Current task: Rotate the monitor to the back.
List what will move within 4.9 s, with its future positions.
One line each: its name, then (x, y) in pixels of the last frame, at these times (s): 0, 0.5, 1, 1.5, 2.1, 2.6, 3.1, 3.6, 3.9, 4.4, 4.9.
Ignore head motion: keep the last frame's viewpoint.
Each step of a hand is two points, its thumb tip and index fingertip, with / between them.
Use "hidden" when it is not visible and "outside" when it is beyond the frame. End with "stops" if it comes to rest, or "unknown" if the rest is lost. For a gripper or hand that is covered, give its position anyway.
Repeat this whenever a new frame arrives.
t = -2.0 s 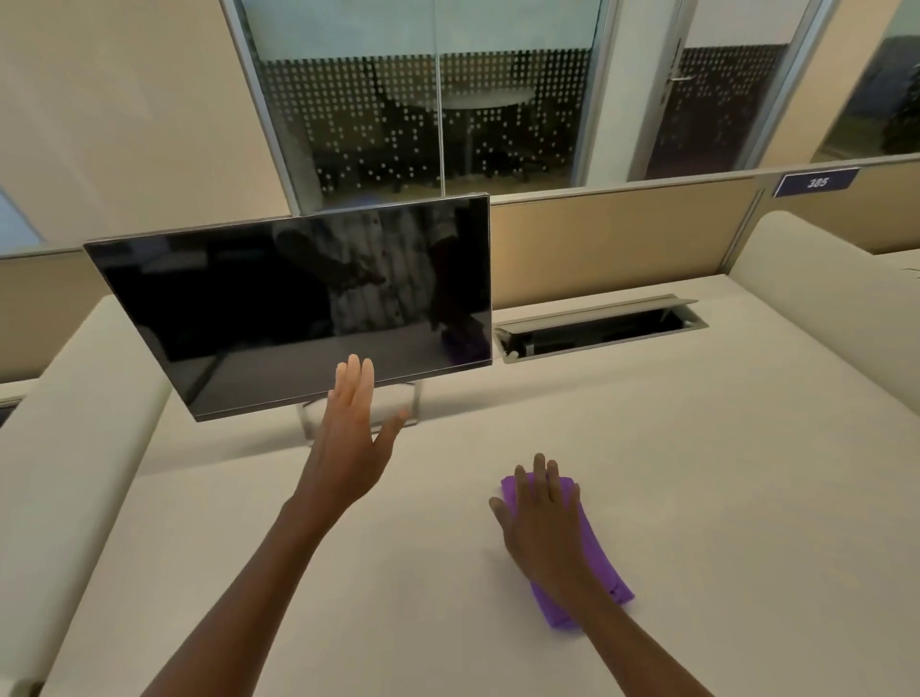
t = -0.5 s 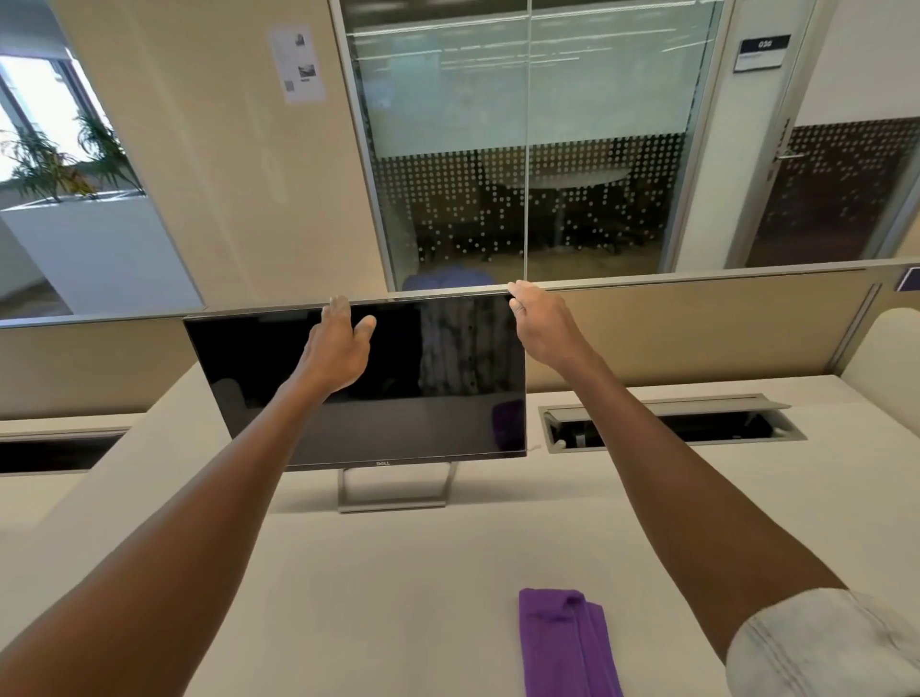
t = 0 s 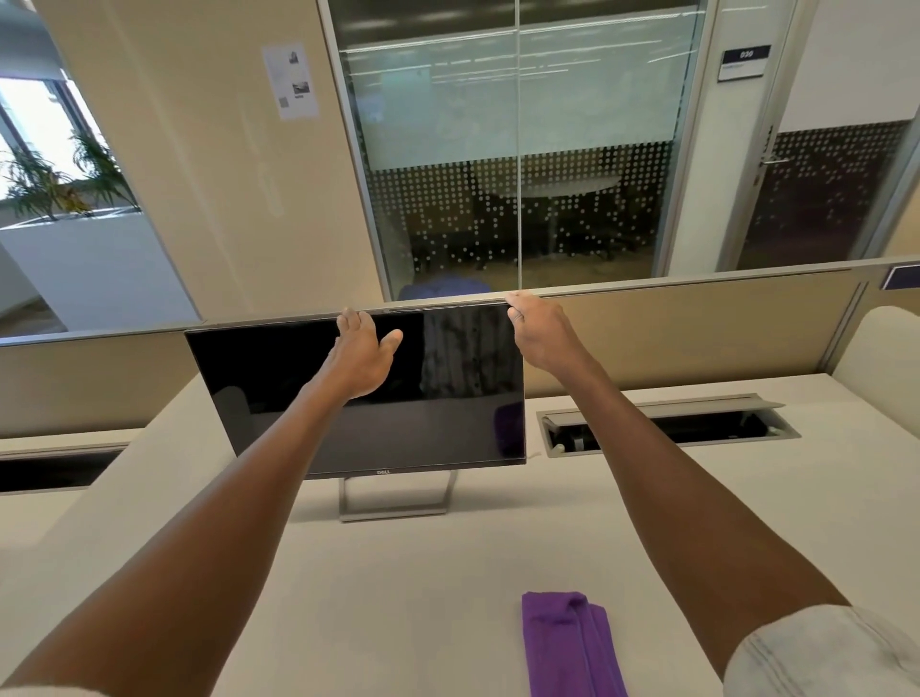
Dell computer monitor: (371, 395) (389, 403) (417, 414) (417, 424) (394, 449) (336, 483) (305, 436) (298, 448) (302, 447) (307, 444) (330, 415)
left hand: (395, 334)/(359, 314) (401, 333)/(367, 312) (430, 322)/(407, 324) (414, 334)/(404, 327) (384, 344)/(375, 345) (330, 351)/(337, 342) (288, 371)/(298, 362) (291, 366)/(311, 353) (295, 362)/(307, 351) (289, 359)/(302, 360) (271, 357)/(287, 356)
right hand: (517, 310)/(511, 305) (529, 325)/(523, 324) (529, 354)/(522, 340) (511, 380)/(500, 362) (443, 413)/(433, 400) (308, 461)/(307, 446) (184, 484)/(192, 470) (355, 347)/(354, 352) (386, 303)/(379, 302) (384, 312)/(355, 299) (434, 314)/(397, 294)

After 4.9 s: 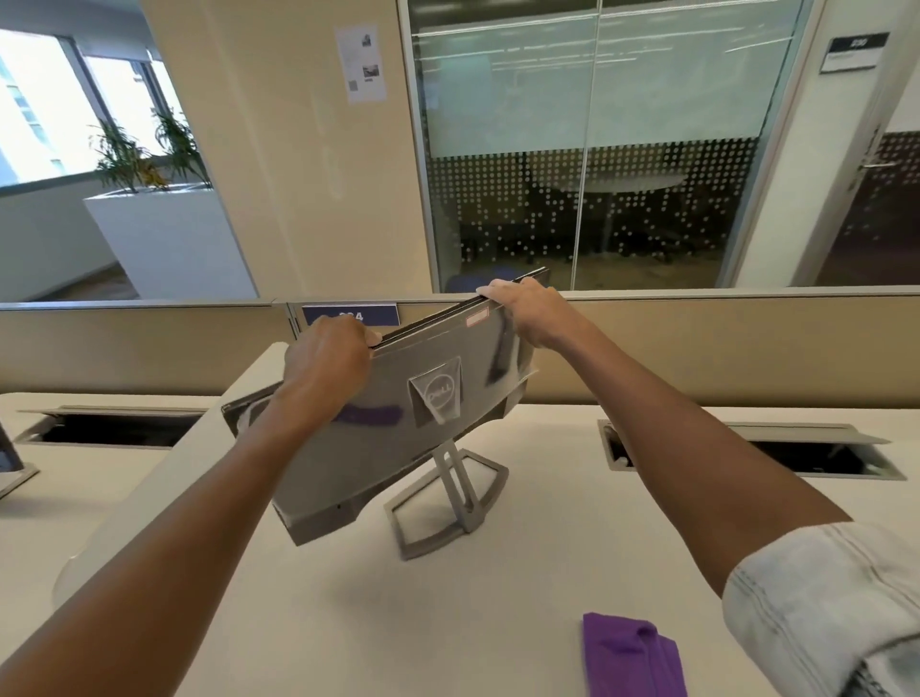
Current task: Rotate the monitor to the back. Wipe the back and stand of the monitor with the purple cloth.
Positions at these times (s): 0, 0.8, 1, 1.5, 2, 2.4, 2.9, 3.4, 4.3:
Dell computer monitor: (402, 407) (430, 392) (432, 392) (426, 392) (431, 389) stops
purple cloth: (631, 658) (631, 658) (631, 658) (631, 658) outside outside (539, 591) (438, 424) (479, 365)
left hand: (355, 344)/(369, 344) (348, 320)/(355, 317) (350, 322)/(359, 316) (359, 334)/(368, 327) (422, 450)/(400, 397) (438, 511)/(414, 456) (400, 445)/(386, 396) (370, 366)/(374, 321) (358, 339)/(376, 304)
right hand: (515, 312)/(478, 288) (538, 330)/(514, 300) (545, 342)/(519, 306) (568, 464)/(563, 453) (593, 692)/(618, 679) (615, 696)/(639, 667) (549, 606)/(555, 554) (506, 432)/(513, 404) (530, 363)/(540, 337)

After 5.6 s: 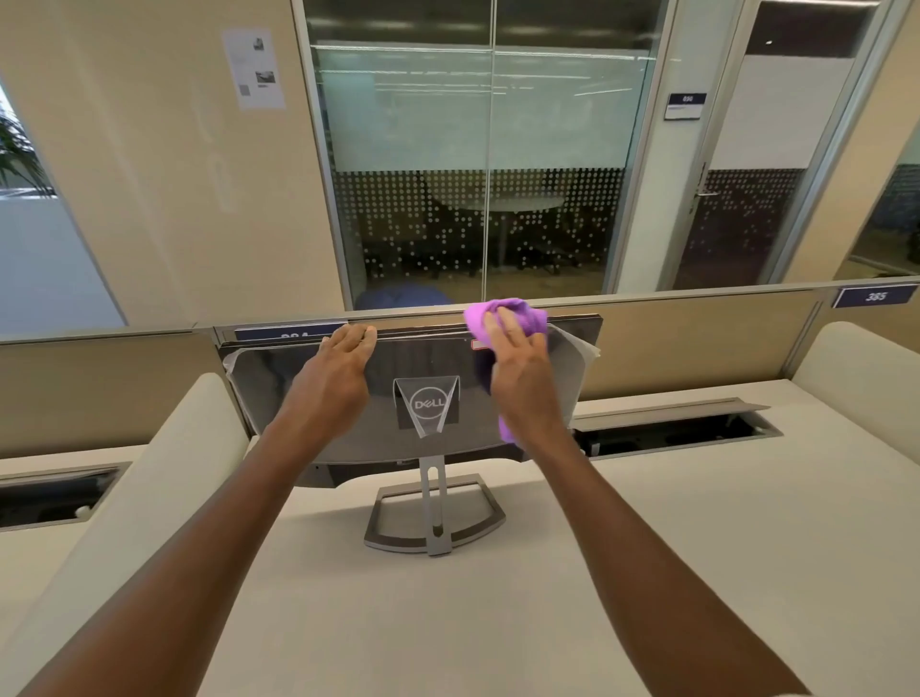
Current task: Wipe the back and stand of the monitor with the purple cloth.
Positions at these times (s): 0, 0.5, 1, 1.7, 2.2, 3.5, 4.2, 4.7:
purple cloth: (506, 338) (578, 367) (563, 430) (521, 473) (574, 393) (517, 391) (487, 356) (483, 361)
right hand: (510, 352)/(495, 310) (600, 336)/(601, 297) (584, 403)/(585, 382) (545, 428)/(534, 432) (583, 381)/(601, 359) (506, 390)/(498, 366) (478, 356)/(469, 331) (472, 364)/(461, 343)

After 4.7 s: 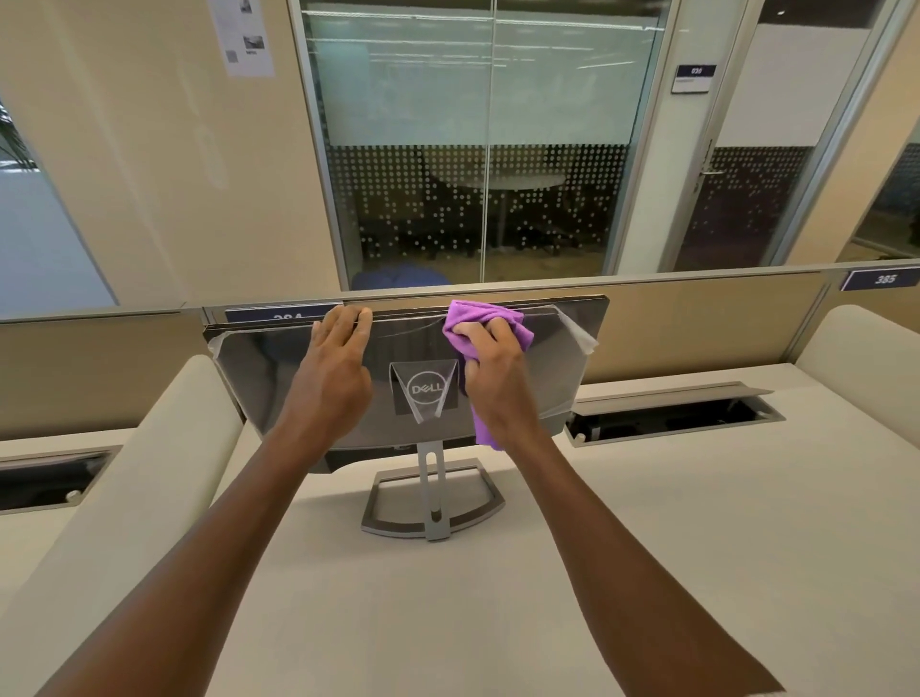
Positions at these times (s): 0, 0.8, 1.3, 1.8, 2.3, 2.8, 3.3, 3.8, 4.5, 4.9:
purple cloth: (484, 345) (502, 414) (511, 431) (532, 434) (546, 442) (562, 432) (570, 389) (545, 391) (473, 334) (515, 392)
right hand: (473, 348)/(462, 326) (491, 410)/(485, 395) (506, 428)/(499, 418) (527, 430)/(519, 419) (540, 423)/(537, 412) (566, 397)/(559, 391) (569, 370)/(570, 361) (538, 380)/(536, 364) (459, 335)/(453, 317) (506, 389)/(502, 376)

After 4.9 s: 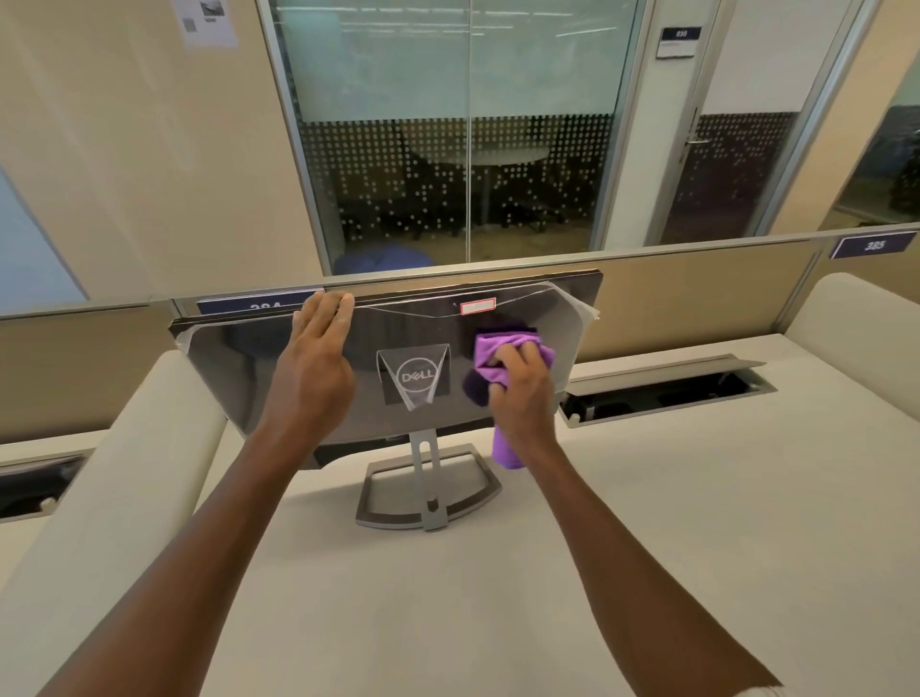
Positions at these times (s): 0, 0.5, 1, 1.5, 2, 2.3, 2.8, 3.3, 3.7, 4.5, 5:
purple cloth: (509, 377) (532, 444) (489, 441) (449, 476) (478, 455) (498, 452) (488, 347) (505, 301) (490, 295) (374, 308) (233, 331)
left hand: (327, 349)/(341, 295) (325, 350)/(340, 296) (324, 350)/(340, 293) (326, 350)/(341, 294) (321, 351)/(340, 294) (324, 349)/(342, 291) (327, 347)/(341, 282) (328, 346)/(347, 282) (205, 370)/(186, 311) (169, 362)/(198, 322) (139, 369)/(169, 329)
right hand: (500, 374)/(495, 361) (544, 415)/(546, 406) (489, 423)/(498, 415) (448, 450)/(437, 446) (491, 439)/(489, 425) (532, 438)/(535, 429) (472, 349)/(501, 317) (489, 334)/(493, 297) (461, 325)/(462, 273) (347, 323)/(344, 277) (192, 355)/(148, 320)

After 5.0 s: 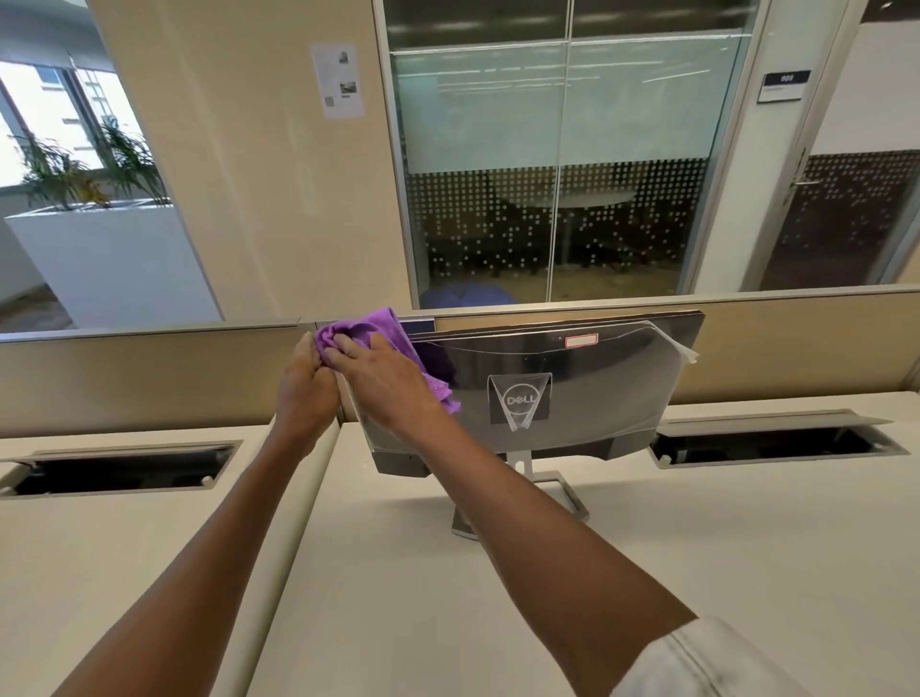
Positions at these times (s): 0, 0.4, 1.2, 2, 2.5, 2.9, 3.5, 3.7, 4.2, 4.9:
purple cloth: (385, 349) (499, 337) (439, 352) (408, 391) (419, 418) (427, 438) (478, 379) (450, 368) (424, 402) (435, 459)
left hand: (323, 373)/(344, 344) (353, 366)/(361, 337) (335, 367)/(354, 336) (326, 351)/(351, 330) (333, 346)/(354, 330) (333, 352)/(353, 332) (338, 354)/(358, 334) stops
right hand: (356, 365)/(329, 336) (489, 366)/(488, 345) (426, 369)/(419, 348) (393, 426)/(387, 395) (394, 441)/(388, 414) (392, 460)/(385, 436) (456, 415)/(463, 376) (436, 401)/(433, 365) (421, 437)/(405, 402) (409, 480)/(399, 454)

